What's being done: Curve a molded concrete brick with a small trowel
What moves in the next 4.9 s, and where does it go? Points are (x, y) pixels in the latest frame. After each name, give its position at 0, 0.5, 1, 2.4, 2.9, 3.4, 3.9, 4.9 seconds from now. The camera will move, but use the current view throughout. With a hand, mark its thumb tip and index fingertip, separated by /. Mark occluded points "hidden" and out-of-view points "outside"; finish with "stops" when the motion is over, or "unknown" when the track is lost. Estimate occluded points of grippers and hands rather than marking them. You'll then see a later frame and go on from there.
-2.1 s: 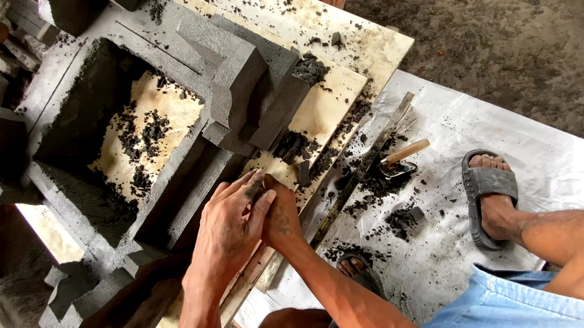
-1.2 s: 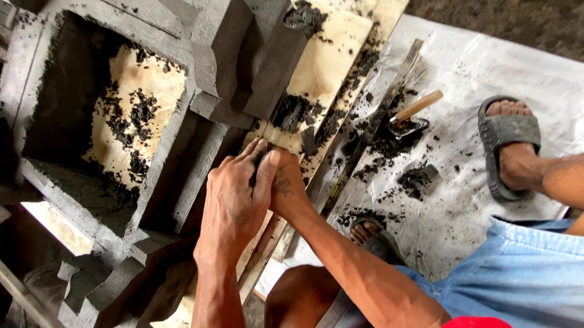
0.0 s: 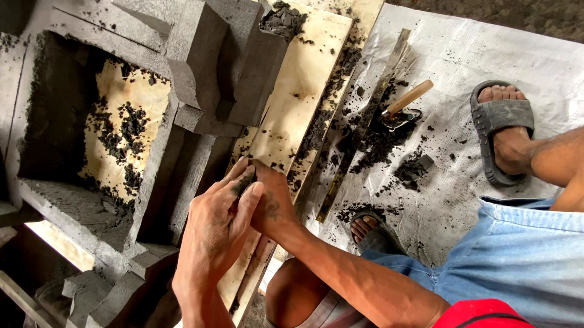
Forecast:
slim double-ended metal trowel: (250, 162) (280, 170) (329, 182) (307, 23) (301, 25) (299, 28) (297, 30) (299, 35)
left hand: (260, 187)/(258, 179) (254, 177)/(229, 220) (322, 235)/(294, 168) (395, 1)/(310, 27) (384, 5)/(306, 30) (379, 5)/(300, 31) (380, 7)/(299, 34) (392, 9)/(303, 36)
right hand: (235, 183)/(238, 184) (229, 176)/(227, 184) (325, 195)/(334, 189) (316, 16)/(303, 19) (308, 18)/(296, 21) (303, 21)/(294, 25) (305, 23)/(294, 27) (305, 18)/(296, 32)

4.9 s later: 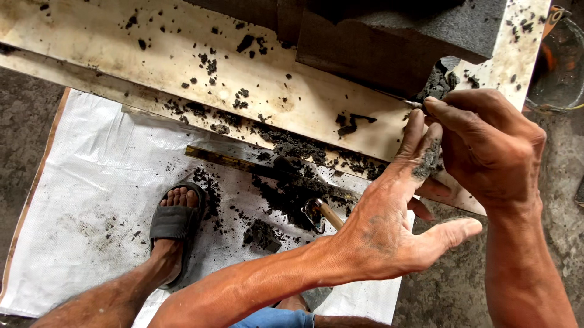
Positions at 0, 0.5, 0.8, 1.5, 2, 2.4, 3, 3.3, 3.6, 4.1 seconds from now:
slim double-ended metal trowel: (423, 106) (420, 105) (420, 105) (436, 123) (433, 108) (418, 193) (348, 223) (300, 245) (252, 145) (264, 142)
left hand: (472, 233)/(433, 115) (468, 229)/(430, 108) (473, 225)/(426, 108) (494, 268)/(460, 144) (510, 245)/(481, 129) outside/(448, 279) (341, 210)/(356, 209) (214, 135)/(234, 141) (216, 196)/(234, 133) (226, 185)/(250, 135)
right hand: (444, 112)/(429, 102) (437, 111)/(427, 101) (434, 110)/(427, 99) (449, 131)/(441, 121) (440, 117)/(443, 102) (441, 198)/(424, 180) (347, 261)/(351, 231) (289, 257)/(300, 212) (252, 158)/(273, 133) (264, 151)/(277, 129)

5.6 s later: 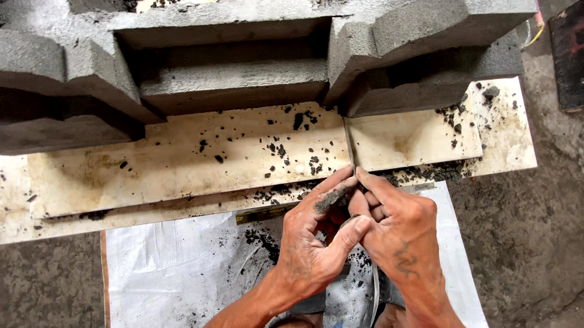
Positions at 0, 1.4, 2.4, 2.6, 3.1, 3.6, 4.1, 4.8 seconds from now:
slim double-ended metal trowel: (357, 182) (388, 115) (405, 268) (290, 262) (242, 262) (254, 254) (254, 252) (383, 246)
left hand: (364, 219)/(357, 180) (340, 269)/(310, 282) (362, 280)/(360, 288) (294, 270)/(306, 277) (255, 301)/(268, 302) (265, 292)/(277, 293) (262, 290)/(276, 292) (357, 262)/(338, 267)
right hand: (354, 193)/(355, 171) (365, 112)/(375, 109) (397, 287)/(397, 266) (420, 217)/(410, 202) (374, 185)/(373, 189) (388, 129)/(383, 129) (385, 119)/(397, 125) outside/(433, 299)

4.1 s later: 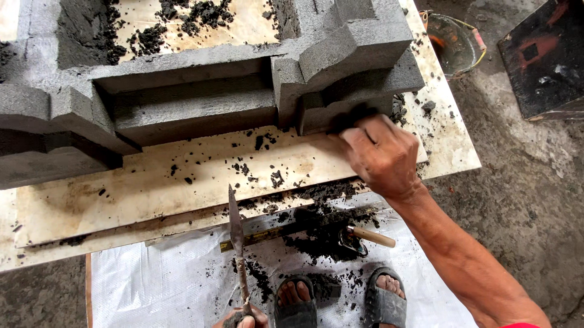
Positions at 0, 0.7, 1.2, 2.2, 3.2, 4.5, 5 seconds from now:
slim double-ended metal trowel: (242, 276) (356, 251) (455, 171) (385, 136) (416, 137) (386, 142) (409, 142)
left hand: (250, 315)/(266, 317) (333, 269)/(316, 276) (388, 230)/(390, 203) (432, 224)/(382, 139) (443, 236)/(413, 150) (426, 250)/(398, 165) (429, 284)/(434, 233)
right hand: (336, 130)/(347, 134) (405, 323)/(385, 283) (453, 180)/(443, 165) (396, 141)/(380, 127) (418, 144)/(410, 130) (390, 147)/(381, 135) (411, 148)/(403, 135)

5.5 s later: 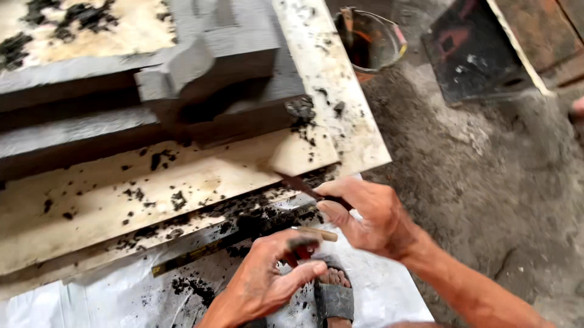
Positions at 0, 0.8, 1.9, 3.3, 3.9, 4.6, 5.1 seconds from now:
slim double-ended metal trowel: (327, 200) (352, 133) (342, 151) (344, 192) (300, 226) outside outside
left hand: (327, 264)/(335, 242) (236, 267)/(212, 295) outside (272, 305)/(267, 261) outside/(134, 320) (50, 306)/(116, 299) outside
right hand: (324, 207)/(319, 193) (354, 139)/(349, 128) (351, 157)/(345, 147) (343, 200)/(337, 188) (298, 239)/(292, 228) outside/(91, 327) outside

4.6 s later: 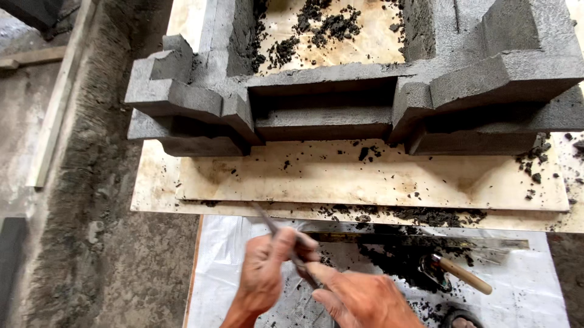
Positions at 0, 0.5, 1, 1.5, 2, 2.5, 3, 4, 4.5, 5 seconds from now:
slim double-ended metal trowel: (297, 262) (223, 300) (220, 293) (232, 294) (260, 274) (283, 233) (238, 216) (241, 213) stops
left hand: (289, 234)/(317, 248) (175, 276)/(208, 282) (178, 274)/(209, 277) (197, 276)/(226, 276) (242, 265)/(272, 254) (272, 230)/(277, 222) (234, 203)/(239, 203) (238, 204)/(239, 204) (239, 205)/(240, 209) (241, 205)/(240, 213)
right hand: (316, 295)/(302, 260) (249, 171)/(261, 114) (248, 162)/(260, 104) (240, 166)/(257, 105) (286, 296)/(274, 266) (281, 258)/(287, 214) (231, 222)/(225, 221) (234, 218)/(231, 226) (236, 220)/(231, 225) (240, 222)/(230, 227)

